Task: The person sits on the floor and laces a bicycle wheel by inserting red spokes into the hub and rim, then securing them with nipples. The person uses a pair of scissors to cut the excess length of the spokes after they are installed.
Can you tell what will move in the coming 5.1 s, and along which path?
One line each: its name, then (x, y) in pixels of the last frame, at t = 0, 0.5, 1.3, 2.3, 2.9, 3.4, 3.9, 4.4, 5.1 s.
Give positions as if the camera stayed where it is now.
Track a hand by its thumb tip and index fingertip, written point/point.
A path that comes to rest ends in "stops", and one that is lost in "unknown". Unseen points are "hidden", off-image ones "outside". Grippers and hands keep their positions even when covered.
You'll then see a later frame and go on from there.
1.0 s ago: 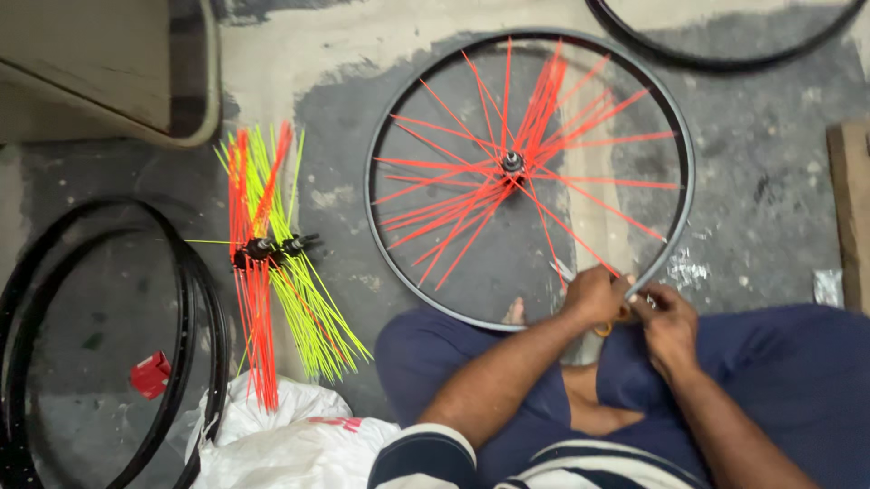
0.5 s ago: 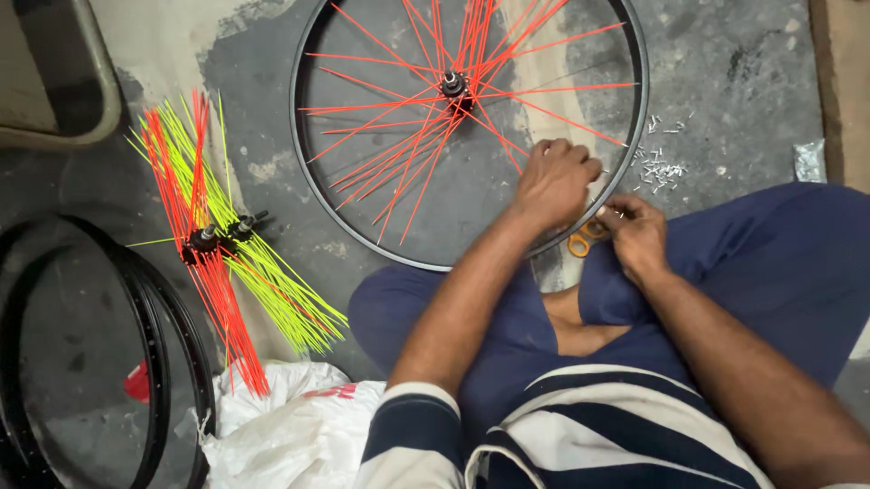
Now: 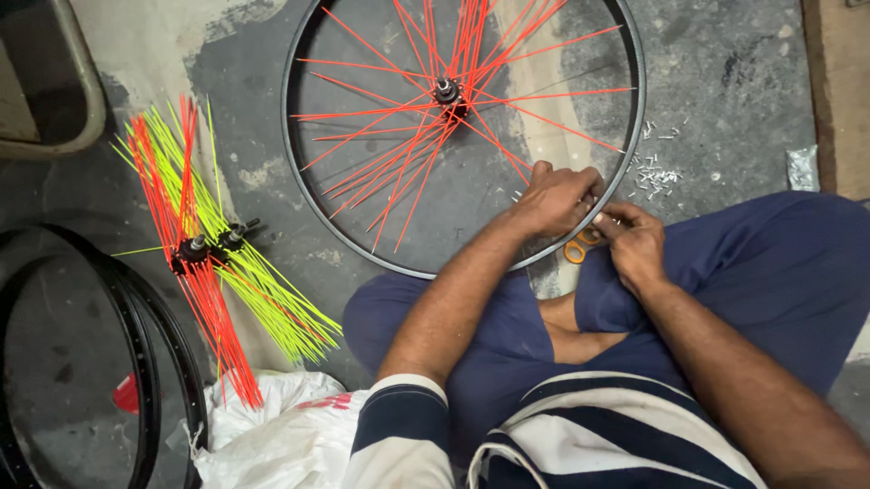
left hand: (594, 206)/(595, 193) (593, 207)/(596, 196) (587, 200)/(595, 188) (587, 199)/(597, 186) (585, 207)/(594, 188) (563, 207)/(571, 200) (589, 206)/(580, 205) (587, 206)/(579, 206) (542, 213)/(539, 216)
right hand: (595, 218)/(596, 211) (595, 221)/(596, 213) (592, 222)/(595, 214) (603, 215)/(601, 208) (598, 217)/(601, 212) (604, 215)/(597, 210) (600, 215)/(592, 208) (599, 215)/(594, 211) (608, 201)/(604, 197)

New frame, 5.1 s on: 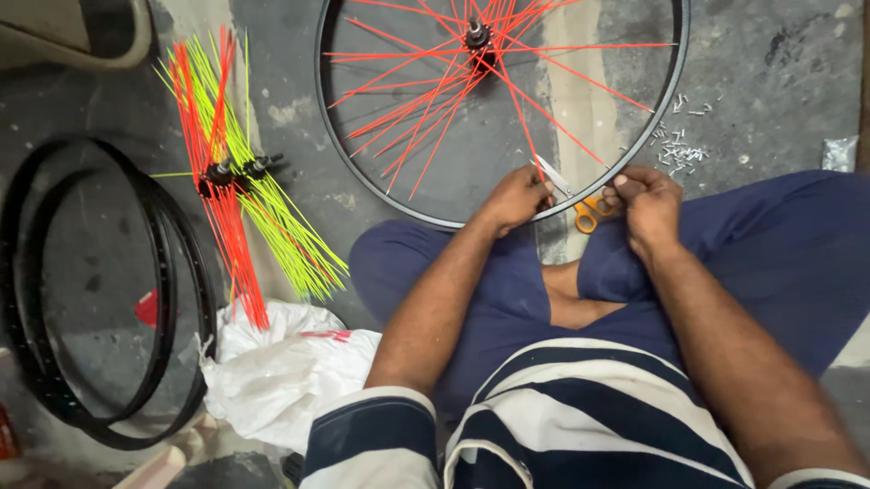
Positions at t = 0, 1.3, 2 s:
bicycle wheel with red spokes: (487, 43) (475, 57) (466, 51)
left hand: (552, 185)/(549, 188) (590, 160)/(575, 151) (592, 195)/(597, 165)
right hand: (621, 177)/(618, 173) (604, 187)/(612, 178) (602, 190)/(609, 182)

